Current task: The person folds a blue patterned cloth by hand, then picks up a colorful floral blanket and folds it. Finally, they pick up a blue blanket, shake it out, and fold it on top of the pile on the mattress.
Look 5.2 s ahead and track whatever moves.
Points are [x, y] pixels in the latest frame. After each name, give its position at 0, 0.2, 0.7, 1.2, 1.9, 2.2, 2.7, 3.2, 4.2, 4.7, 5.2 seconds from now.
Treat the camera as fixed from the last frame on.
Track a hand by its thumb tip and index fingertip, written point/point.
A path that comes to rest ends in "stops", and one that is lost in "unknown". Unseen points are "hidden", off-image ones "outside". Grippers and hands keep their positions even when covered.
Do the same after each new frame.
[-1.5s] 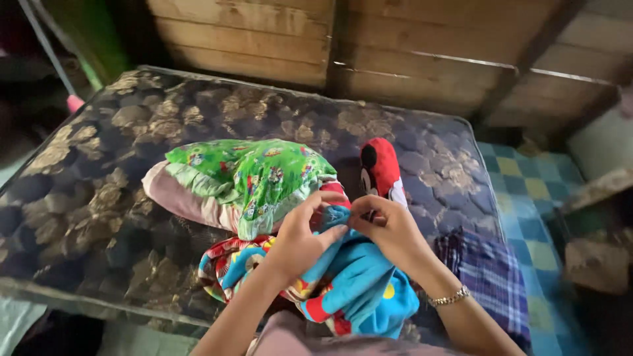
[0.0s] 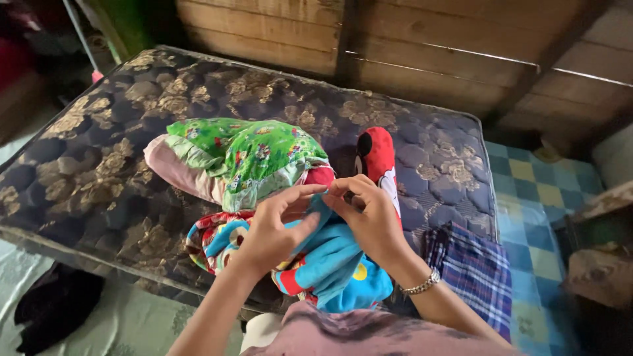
blue floral fleece blanket: [326, 259] [316, 259] [277, 236] [252, 242] [250, 240] [262, 245] [311, 254] [327, 262] [298, 245] [254, 237] [229, 240]
left hand: [317, 215]/[323, 190] [314, 205]/[317, 183] [162, 173]/[174, 169] [130, 183]/[143, 178] [254, 205]/[247, 160] [265, 212]/[261, 194] [320, 213]/[317, 205] [328, 210]/[323, 213] [309, 197]/[302, 203] [269, 198]/[275, 193] [249, 193]/[255, 195]
right hand: [328, 201]/[329, 193] [320, 200]/[320, 191] [386, 244]/[394, 224] [363, 222]/[380, 227] [252, 206]/[265, 201] [278, 228]/[275, 203] [357, 214]/[360, 201] [341, 218]/[350, 219] [326, 208]/[325, 198] [297, 222]/[305, 211] [266, 229]/[268, 202]

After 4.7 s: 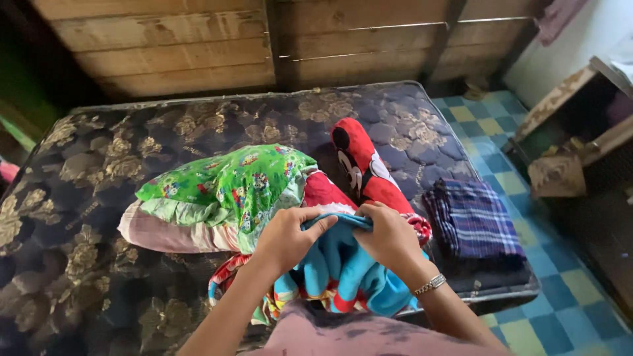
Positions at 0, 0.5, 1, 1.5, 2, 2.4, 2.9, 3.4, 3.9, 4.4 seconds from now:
blue floral fleece blanket: [326, 265] [309, 278] [313, 275] [369, 293] [407, 274] [417, 273] [420, 280] [433, 292] [455, 223] [365, 183]
left hand: [334, 220]/[330, 214] [311, 224]/[309, 224] [326, 233]/[323, 229] [394, 270]/[387, 256] [396, 257]/[375, 230] [374, 273]/[363, 242] [358, 277]/[349, 263] [474, 226]/[460, 190] [363, 239]/[362, 231] [215, 207]/[222, 209]
right hand: [356, 233]/[358, 220] [341, 251]/[335, 225] [352, 244]/[363, 239] [380, 227]/[376, 227] [455, 188]/[433, 198] [492, 207]/[476, 210] [516, 221]/[490, 197] [448, 217]/[425, 206] [490, 176]/[467, 169] [546, 108]/[526, 100]

